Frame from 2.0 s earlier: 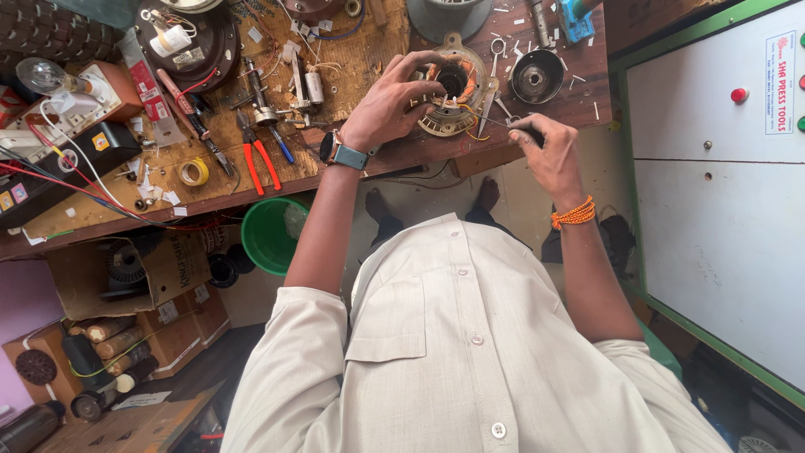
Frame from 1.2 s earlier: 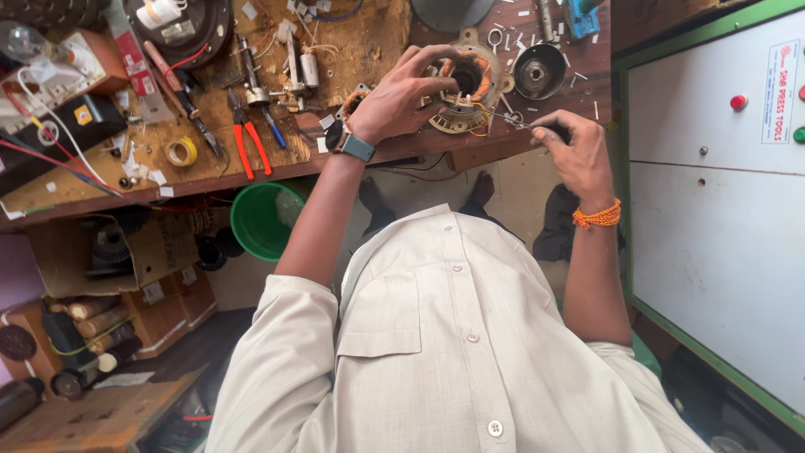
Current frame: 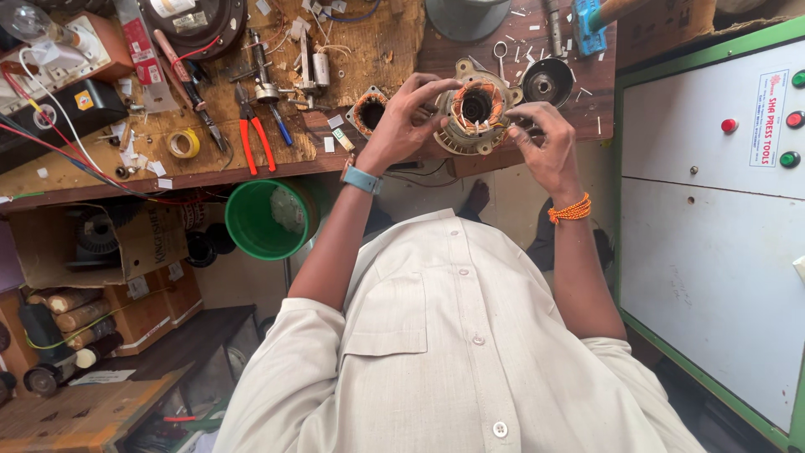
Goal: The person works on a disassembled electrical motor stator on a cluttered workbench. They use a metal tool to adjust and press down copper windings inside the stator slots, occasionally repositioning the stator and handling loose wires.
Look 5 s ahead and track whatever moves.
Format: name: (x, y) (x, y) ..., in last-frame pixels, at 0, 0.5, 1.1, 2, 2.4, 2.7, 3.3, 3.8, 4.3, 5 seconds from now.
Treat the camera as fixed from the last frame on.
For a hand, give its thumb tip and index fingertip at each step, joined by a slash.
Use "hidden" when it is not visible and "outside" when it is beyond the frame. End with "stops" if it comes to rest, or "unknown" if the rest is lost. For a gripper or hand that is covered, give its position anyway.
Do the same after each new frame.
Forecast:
copper-wound stator in round metal housing: (475, 109) (476, 112) (478, 115) (456, 96) (463, 90) (469, 89) (469, 80) (459, 76) (460, 73) (444, 74)
thin metal pick tool: (506, 121) (503, 124) (497, 133) (478, 106) (470, 107) (470, 107) (476, 99) (468, 90) hidden hidden
left hand: (449, 121)/(458, 87) (457, 116)/(469, 103) (465, 143)/(475, 124) (449, 125)/(455, 84) (448, 105)/(449, 88) (453, 104)/(450, 91) (459, 107)/(463, 85) (451, 103)/(457, 82) (456, 110)/(455, 93) (439, 119)/(444, 94)
right hand: (506, 126)/(510, 112) (505, 127)/(512, 113) (506, 137)/(508, 127) (480, 108)/(479, 87) (464, 116)/(475, 100) (476, 113)/(480, 105) (487, 108)/(492, 103) (475, 99)/(479, 83) (471, 98)/(478, 84) (455, 101)/(460, 83)

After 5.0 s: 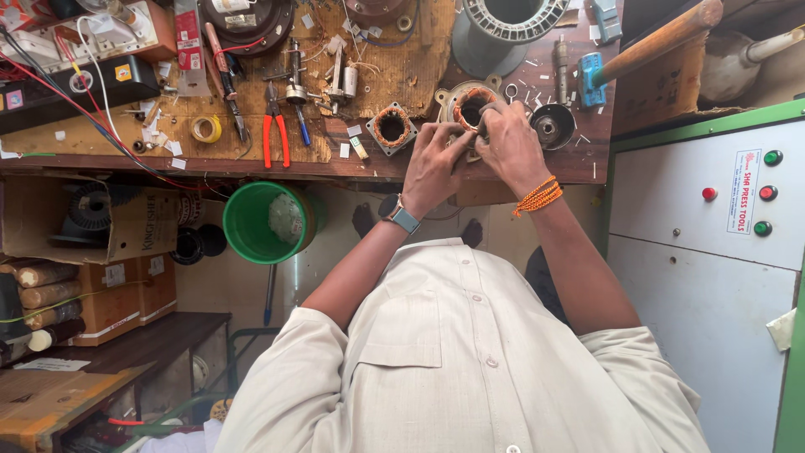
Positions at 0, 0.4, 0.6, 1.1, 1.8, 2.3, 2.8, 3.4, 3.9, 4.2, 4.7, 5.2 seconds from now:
copper-wound stator in round metal housing: (473, 115) (470, 118) (474, 118) (479, 122) (483, 128) (486, 130) (479, 130) (478, 128) (471, 137) (470, 135) (464, 140) (461, 142)
thin metal pick tool: hidden hidden hidden (483, 137) (487, 142) (489, 144) (485, 142) (519, 141) (516, 174) (520, 172) (511, 178) (509, 182)
left hand: (462, 154)/(471, 132) (452, 141)/(472, 124) (457, 135)/(475, 124) (474, 140)/(481, 125) (478, 147)/(483, 133) (477, 152)/(484, 135) (472, 143)/(476, 133) (478, 154)/(480, 140) (485, 156)/(476, 146) (483, 156)/(477, 136) (472, 167)/(482, 145) (469, 166)/(474, 146)
right hand: (479, 141)/(486, 125) (478, 140)/(485, 123) (481, 139)/(488, 129) (481, 146)/(489, 128) (491, 149)/(493, 135) (491, 148)/(496, 136) (487, 147)/(490, 135) (526, 142)/(527, 137) (518, 173)/(512, 172) (524, 173)/(516, 173) (513, 177)/(509, 177) (512, 183)/(504, 185)

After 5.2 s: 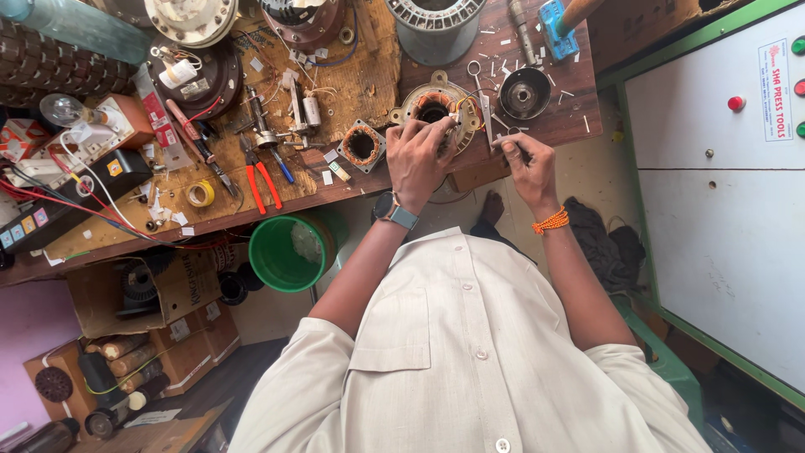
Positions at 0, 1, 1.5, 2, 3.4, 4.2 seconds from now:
copper-wound stator in round metal housing: (438, 116) (429, 124) (424, 125) (419, 125) (417, 138) (421, 136)
thin metal pick tool: (499, 141) (484, 152) (446, 142) (436, 140) (433, 150) (441, 150)
left hand: (453, 138)/(451, 116) (441, 144)/(436, 124) (437, 149)/(430, 125) (428, 147)/(424, 125) (428, 157)/(423, 134) (434, 155)/(427, 133)
right hand: (501, 142)/(496, 145) (483, 151)/(481, 154) (454, 155)/(452, 136) (454, 170)/(442, 138) (464, 174)/(441, 147) (464, 181)/(446, 150)

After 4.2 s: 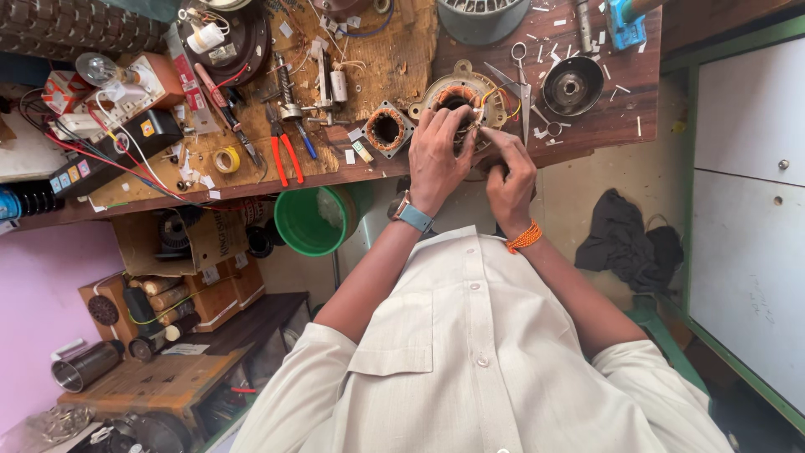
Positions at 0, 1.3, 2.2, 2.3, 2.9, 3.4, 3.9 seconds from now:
thin metal pick tool: (481, 127) (466, 139) (482, 127) (478, 132) (463, 140) (504, 132) (511, 103)
left hand: (471, 132)/(467, 108) (460, 143)/(455, 119) (475, 135)/(470, 111) (472, 138)/(467, 113) (452, 144)/(461, 116) (447, 157)/(474, 120) (466, 138)/(477, 111)
right hand: (501, 164)/(485, 128) (491, 175)/(474, 138) (506, 170)/(489, 129) (504, 170)/(486, 132) (491, 172)/(467, 139) (523, 155)/(507, 132) (527, 113)/(515, 99)

